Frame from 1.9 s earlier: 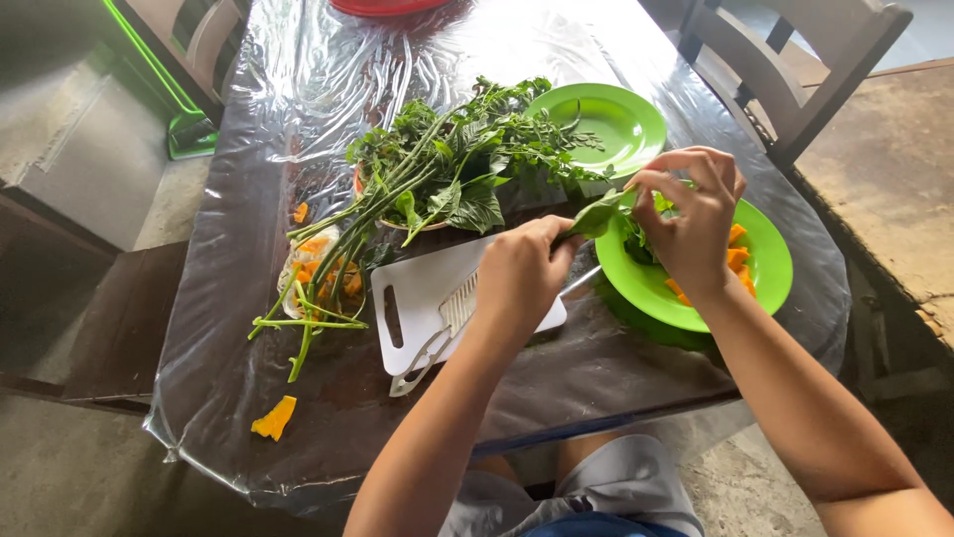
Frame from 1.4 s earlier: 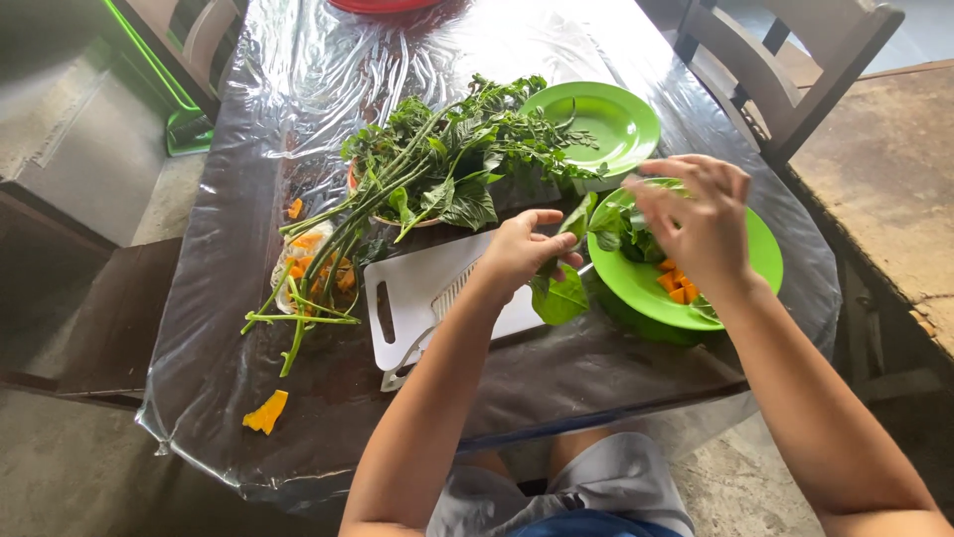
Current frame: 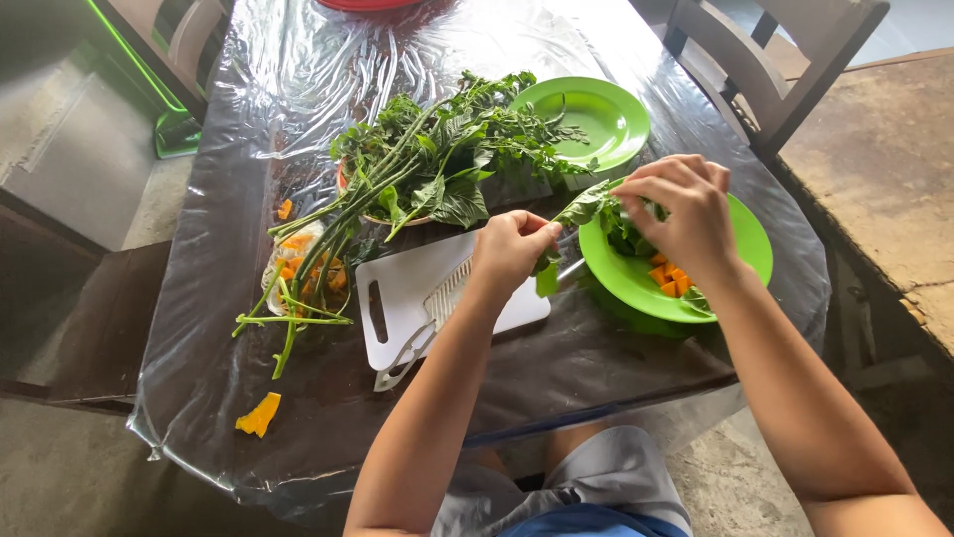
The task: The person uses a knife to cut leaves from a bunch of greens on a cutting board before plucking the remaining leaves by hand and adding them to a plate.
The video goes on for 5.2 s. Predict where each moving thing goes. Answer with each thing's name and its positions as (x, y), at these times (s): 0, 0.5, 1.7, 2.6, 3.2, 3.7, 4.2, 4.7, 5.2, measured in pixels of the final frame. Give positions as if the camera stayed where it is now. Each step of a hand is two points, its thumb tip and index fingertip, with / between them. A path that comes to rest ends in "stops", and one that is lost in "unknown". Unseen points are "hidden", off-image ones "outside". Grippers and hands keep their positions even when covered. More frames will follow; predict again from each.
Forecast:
leafy green sprig with broad leaves: (575, 216) (581, 219) (582, 205) (594, 188) (586, 188) (601, 185) (584, 184) (596, 194) (580, 190)
left hand: (558, 227)/(552, 232) (570, 229)/(564, 237) (582, 185)/(578, 179) (557, 176)/(567, 172) (546, 186)/(554, 179) (559, 191)/(570, 180) (576, 207)/(566, 172) (585, 212)/(579, 177) (566, 200)/(537, 168)
right hand: (625, 201)/(624, 194) (612, 195)/(621, 199) (670, 145)/(677, 129) (666, 169)/(654, 157) (689, 155)/(685, 142) (647, 182)/(642, 176) (591, 210)/(581, 200) (638, 152)/(641, 160) (588, 211)/(587, 202)

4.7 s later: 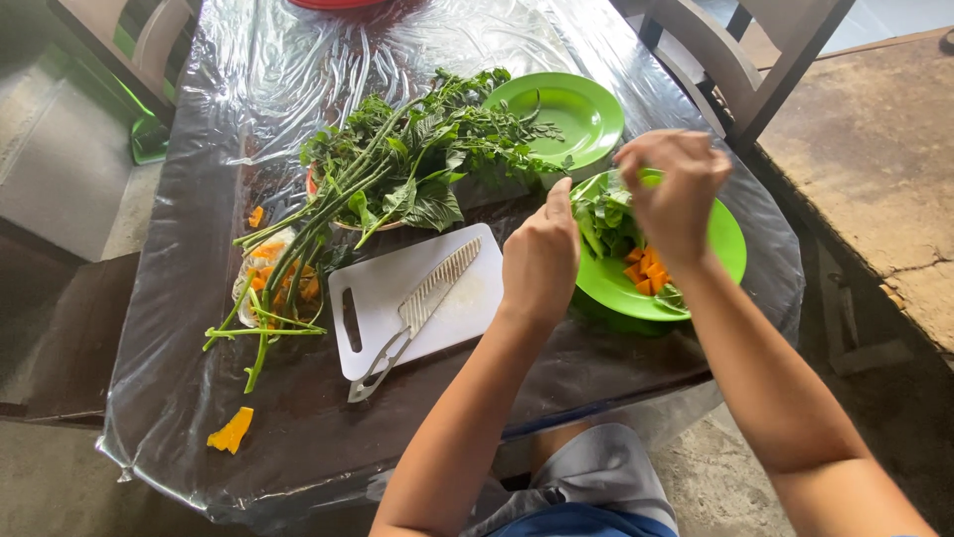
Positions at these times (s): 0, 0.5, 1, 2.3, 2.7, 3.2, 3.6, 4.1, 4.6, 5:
leafy green sprig with broad leaves: (574, 198) (557, 195) (564, 187) (405, 184) (259, 317) (222, 324) stops
long green stem with rounded leaves: hidden hidden hidden hidden hidden (415, 179) (432, 181) (434, 197) (428, 197) (426, 198)
left hand: (567, 215)/(560, 179) (547, 203)/(517, 170) (551, 200)/(521, 180) (404, 219)/(399, 196) (278, 312)/(264, 299) (379, 215)/(384, 212) (346, 218)/(345, 205) (351, 224)/(354, 213) (346, 219)/(350, 210) (339, 217)/(340, 207)
right hand: (620, 152)/(622, 160) (570, 214)/(568, 205) (568, 194)/(574, 193) (584, 168)/(580, 154) (447, 223)/(442, 208) (477, 210)/(473, 191) (554, 150)/(548, 134) (521, 173)/(515, 157) (508, 196)/(508, 189) (516, 202)/(513, 190)

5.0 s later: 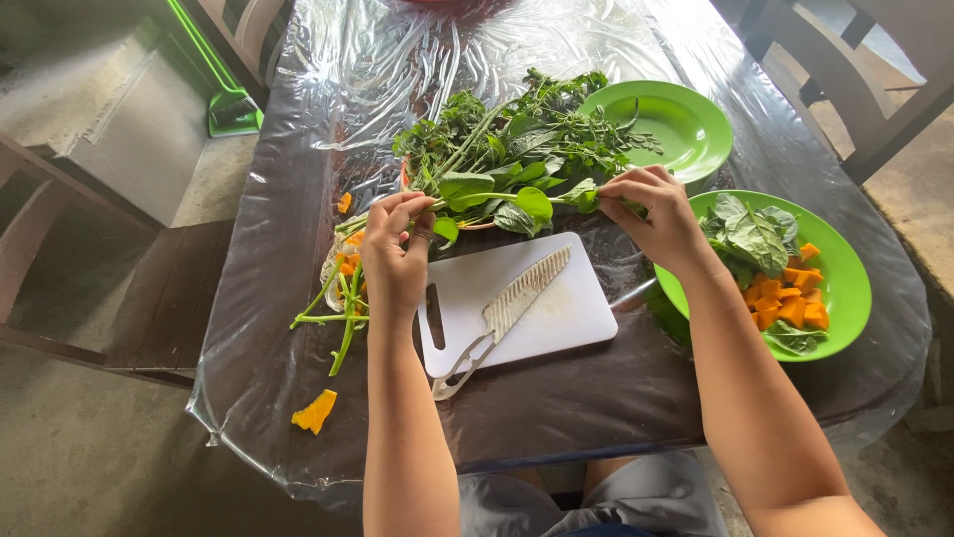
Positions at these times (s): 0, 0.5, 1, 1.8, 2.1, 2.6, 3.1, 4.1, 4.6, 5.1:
long green stem with rounded leaves: (514, 197) (554, 193) (597, 200) (601, 211) (601, 218) (602, 233) (614, 248) (600, 249) (589, 246) (597, 245)
left hand: (432, 209)/(433, 199) (483, 214)/(481, 204) (526, 221)/(529, 206) (541, 229)/(544, 214) (549, 235)/(556, 218) (572, 248)/(574, 234) (588, 260)/(594, 238) (576, 251)/(571, 246) (578, 252)/(585, 244) (595, 252)/(592, 227)
right hand: (600, 209)/(598, 197) (660, 173)/(652, 169) (741, 209)/(749, 189) (672, 206)/(670, 202) (728, 209)/(725, 203) (647, 234)/(642, 224) (702, 222)/(705, 203) (703, 220)/(709, 200) (589, 253)/(581, 243) (608, 247)/(604, 248)

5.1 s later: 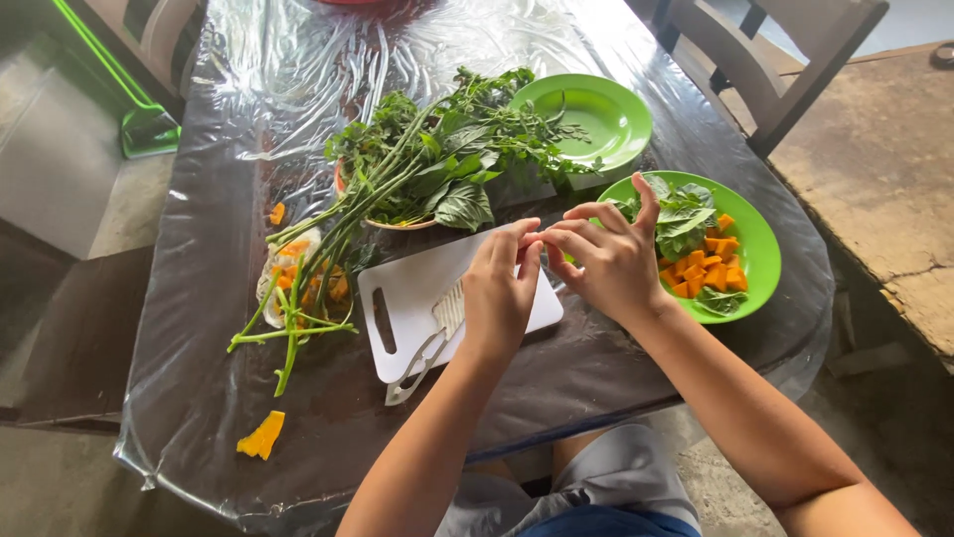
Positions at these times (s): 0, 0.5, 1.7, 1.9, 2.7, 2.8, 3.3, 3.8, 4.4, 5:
long green stem with rounded leaves: (540, 236) (573, 220) (313, 306) hidden hidden hidden hidden hidden hidden hidden
green sprig with large pointed leaves: hidden hidden (454, 178) (454, 178) (460, 159) (455, 142) (439, 103) (412, 150) (515, 218) (530, 251)
left hand: (537, 243)/(533, 219) (555, 224)/(551, 216) (269, 308)/(261, 303) (308, 268)/(305, 260) (402, 155)/(401, 161) (397, 135)/(393, 138) (401, 165)/(401, 165) (394, 201)/(392, 207) (472, 226)/(467, 219) (518, 245)/(513, 237)
right hand: (550, 238)/(547, 238) (645, 183)/(643, 184) (548, 235)/(544, 212) (513, 245)/(506, 222) (529, 234)/(525, 204) (534, 230)/(529, 200) (540, 220)/(536, 196) (523, 233)/(514, 220) (577, 197)/(583, 183) (529, 243)/(527, 235)

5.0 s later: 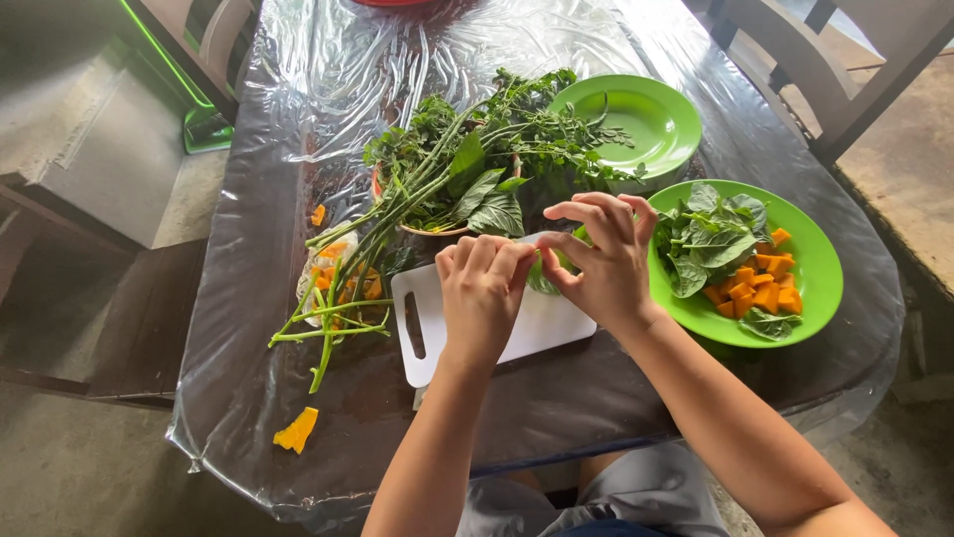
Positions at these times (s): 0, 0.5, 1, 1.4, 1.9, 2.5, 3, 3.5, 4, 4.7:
green sprig with large pointed leaves: (546, 263) (585, 240) (571, 255) (603, 238) (622, 214) (710, 178) (687, 195) (517, 225) hidden hidden
small green leafy sprig: hidden hidden hidden hidden hidden hidden (483, 198) (483, 198) (483, 198) (463, 175)
left hand: (535, 255)/(529, 247) (518, 239)/(508, 231) (550, 254)/(536, 248) (571, 246)/(561, 243) (605, 218)/(595, 211) (711, 196)/(701, 189) (680, 203)/(670, 199) (519, 223)/(509, 217) (424, 228)/(420, 227) (418, 155)/(414, 164)
right hand: (548, 252)/(545, 245) (689, 216)/(696, 205) (595, 242)/(588, 233) (731, 180)/(715, 173) (649, 219)/(643, 207) (731, 180)/(725, 174) (705, 189)/(704, 176) (632, 223)/(627, 196) (538, 239)/(532, 212) (549, 232)/(545, 207)

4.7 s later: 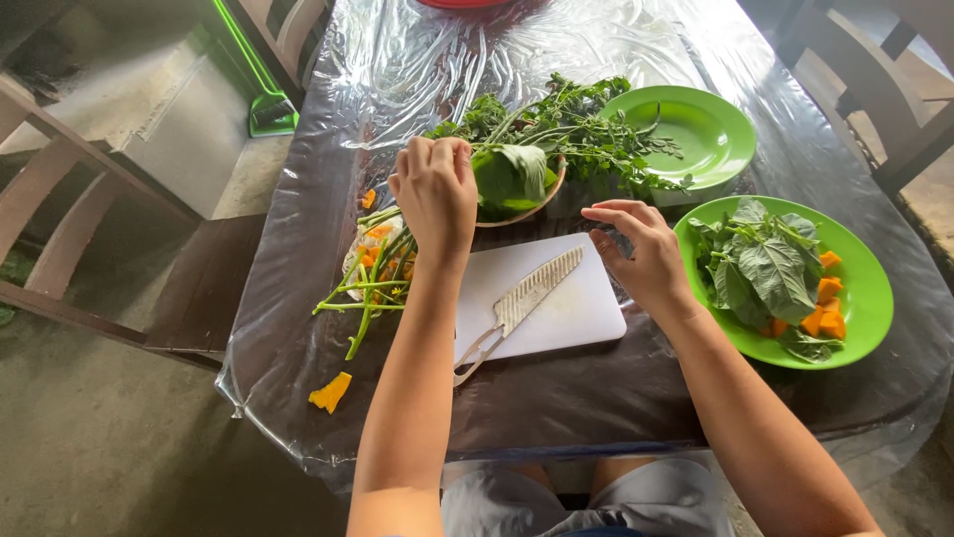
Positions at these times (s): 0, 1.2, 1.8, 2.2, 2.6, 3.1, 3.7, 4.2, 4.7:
small green leafy sprig: (510, 173) (586, 249) (622, 239) (671, 248) (687, 240) (711, 248) (706, 250) hidden hidden
left hand: (468, 152)/(464, 161) (576, 239)/(567, 238) (588, 232)/(582, 233) (639, 237)/(634, 236) (681, 243)/(671, 246) (709, 238)/(697, 244) (705, 253)/(695, 253) (469, 233)/(464, 234) (442, 198)/(445, 197)
right hand: (588, 235)/(586, 211) (589, 241)/(585, 238) (755, 174)/(756, 171) (699, 229)/(705, 212) (693, 240)/(696, 238) (717, 234)/(725, 234) (747, 245)/(743, 215) (657, 219)/(659, 200) (532, 289)/(532, 266)

